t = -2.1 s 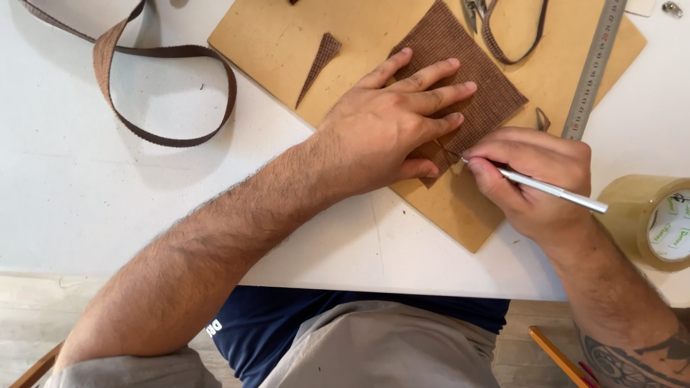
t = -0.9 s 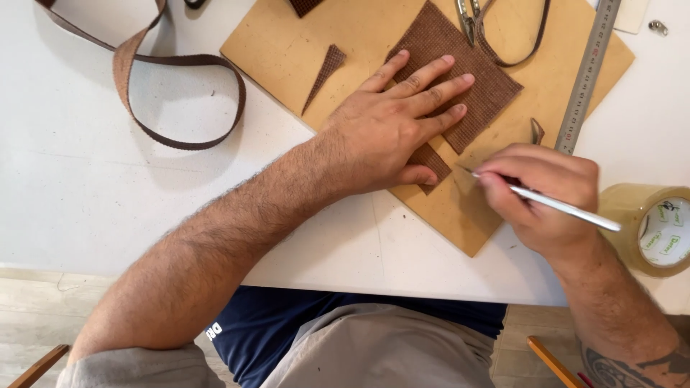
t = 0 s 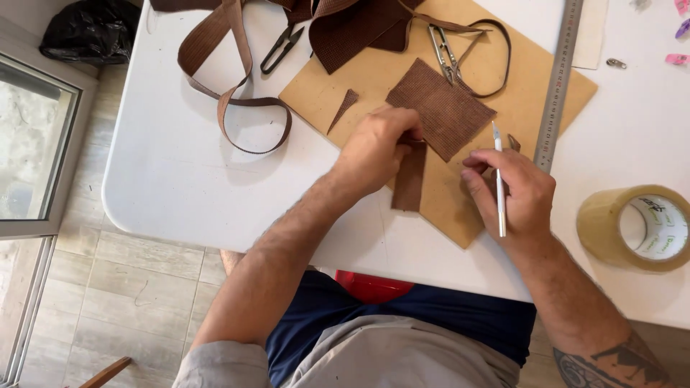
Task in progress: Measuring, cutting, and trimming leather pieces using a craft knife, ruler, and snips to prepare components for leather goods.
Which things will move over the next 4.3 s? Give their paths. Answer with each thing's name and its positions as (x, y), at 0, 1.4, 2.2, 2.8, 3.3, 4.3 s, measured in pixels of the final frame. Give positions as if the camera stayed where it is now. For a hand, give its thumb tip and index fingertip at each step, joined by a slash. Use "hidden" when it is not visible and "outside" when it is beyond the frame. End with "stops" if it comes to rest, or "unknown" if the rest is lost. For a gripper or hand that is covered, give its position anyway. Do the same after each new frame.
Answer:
silver craft knife: (499, 181) (503, 197) (515, 209) (508, 206) (513, 204) (484, 141)
short dark brown leather strip: (410, 176) (444, 169) (451, 177) (434, 181) (443, 191) (425, 181)
left hand: (410, 152)/(415, 139) (439, 172)/(424, 159) (433, 192)/(415, 152) (423, 179)/(427, 173) (432, 185)/(430, 165) (421, 196)/(401, 184)
right hand: (465, 166)/(470, 156) (451, 182)/(478, 169) (461, 178)/(497, 186) (467, 185)/(488, 189) (463, 186)/(493, 190) (430, 205)/(442, 187)

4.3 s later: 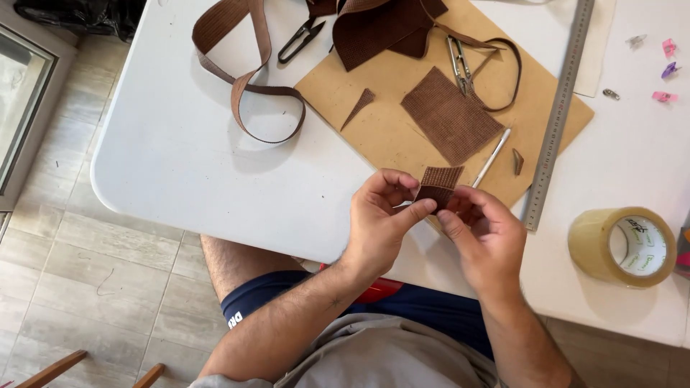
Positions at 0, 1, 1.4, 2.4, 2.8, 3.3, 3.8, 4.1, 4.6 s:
black thread snips: (301, 40) (279, 50) (296, 24) (534, 243) (525, 229) (526, 244) (517, 257) (511, 253) (481, 229)
short dark brown leather strip: (438, 188) (301, 200) (316, 196) (458, 197) (476, 192) (459, 190) (446, 205) (442, 204) (438, 208)
left hand: (434, 202)/(414, 188) (293, 226)/(291, 226) (316, 208)/(300, 179) (466, 221)/(447, 182) (470, 221)/(455, 175) (460, 217)/(444, 177) (458, 214)/(440, 194) (456, 210)/(436, 196) (448, 214)/(432, 200)
right hand: (441, 212)/(453, 195) (285, 44)/(297, 40) (302, 45)/(314, 10) (480, 221)/(483, 215) (483, 213)/(485, 221) (473, 220)/(481, 222) (461, 230)/(469, 232) (461, 229)/(464, 228) (495, 240)/(457, 215)

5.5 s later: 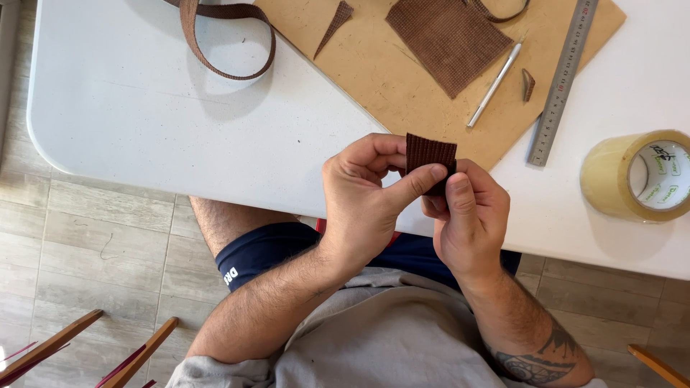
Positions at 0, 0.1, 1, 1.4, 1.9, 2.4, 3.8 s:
black thread snips: (443, 191) (444, 192) (495, 182) (485, 173) (491, 170) (476, 173) (443, 187)
short dark brown leather strip: (431, 161) (432, 161) (419, 181) (422, 187) (424, 179) (427, 176) (430, 151)
left hand: (440, 170)/(420, 156) (441, 170)/(421, 156) (416, 225)/(432, 231) (417, 198)/(417, 167) (406, 175)/(414, 161) (414, 179)/(416, 172) (414, 154)/(412, 150)
right hand: (458, 176)/(441, 195) (459, 175)/(447, 202) (449, 191)/(456, 182) (444, 188)/(454, 174) (446, 171)/(457, 167) (429, 178)/(444, 169) (457, 174)/(427, 189)

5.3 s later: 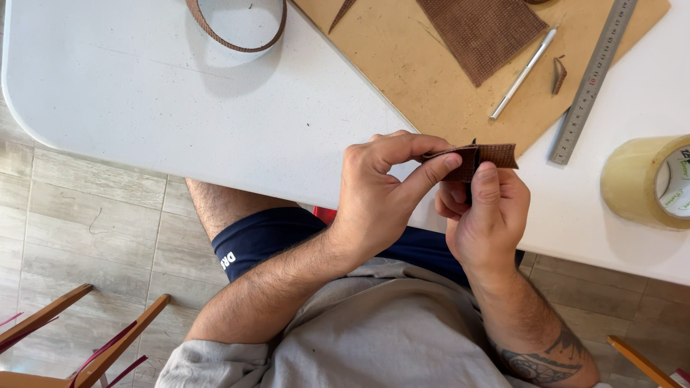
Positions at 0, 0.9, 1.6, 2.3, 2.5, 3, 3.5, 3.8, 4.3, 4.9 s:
black thread snips: (471, 179) (490, 158) (507, 198) (546, 172) (560, 161) (559, 174) (549, 186) (550, 183) (552, 212) (538, 201)
short dark brown leather strip: (461, 158) (446, 161) (404, 158) (478, 145) (465, 146) (443, 96) (429, 93) (427, 91) (512, 176) (507, 164)
left hand: (455, 158)/(452, 158) (452, 164)/(450, 153) (394, 145)/(396, 146) (478, 151)/(471, 105) (458, 153)/(462, 93) (418, 78)/(433, 58) (384, 61)/(390, 49) (426, 128)/(417, 78) (505, 170)/(531, 159) (451, 36)/outside
right hand: (489, 165)/(465, 196) (466, 159)/(468, 151) (480, 186)/(477, 186) (480, 152)/(525, 184) (490, 149)/(537, 174) (525, 157)/(545, 160) (525, 175)/(545, 169) (527, 174)/(546, 167) (496, 191)/(540, 212) (503, 176)/(529, 157)

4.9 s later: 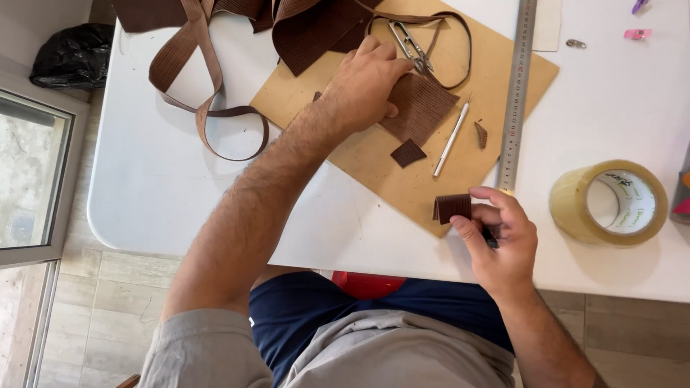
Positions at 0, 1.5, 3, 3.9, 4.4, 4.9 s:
black thread snips: (488, 235) (507, 227) (417, 136) (415, 139) (459, 133) (394, 143)
large textured brown leather piece: (418, 108) (378, 154) (372, 136) (377, 133) (389, 135) (371, 154)
short dark brown leather strip: (453, 208) (465, 186) (368, 153) (371, 156) (376, 158) (376, 180)
left hand: (393, 120)/(408, 72) (370, 166)/(364, 117) (317, 141)/(329, 124) (354, 159)/(351, 137) (357, 164)/(357, 151) (359, 195)/(349, 172)
right hand: (454, 219)/(471, 200) (470, 204)/(481, 203) (392, 150)/(395, 150) (392, 149)/(394, 147) (428, 140)/(432, 120) (384, 168)/(397, 147)

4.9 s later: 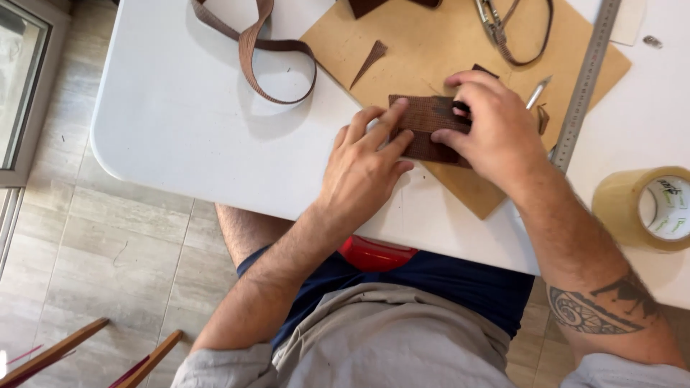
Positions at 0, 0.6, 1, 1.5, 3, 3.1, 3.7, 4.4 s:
black thread snips: (457, 111) (460, 115) (551, 175) (546, 197) (544, 191) (549, 191) (522, 180) (465, 200)
large textured brown leather piece: (431, 119) (430, 118) (420, 120) (454, 141) (461, 124) (462, 124) (434, 101) (452, 124)
short dark brown leather strip: (431, 148) (431, 147) (432, 161) (436, 180) (420, 161) (422, 163) (407, 145) (423, 170)
left hand: (408, 161)/(404, 134) (418, 145)/(399, 88) (414, 157)/(389, 95) (417, 178)/(396, 104) (438, 173)/(430, 168) (442, 167)/(436, 160) (427, 142)/(416, 157) (438, 164)/(422, 180)
right hand: (439, 136)/(460, 116) (439, 135)/(464, 118) (500, 147)/(527, 184) (478, 195)/(510, 211) (464, 161)/(516, 201) (466, 159)/(518, 199) (515, 180)/(500, 180) (488, 183)/(443, 198)

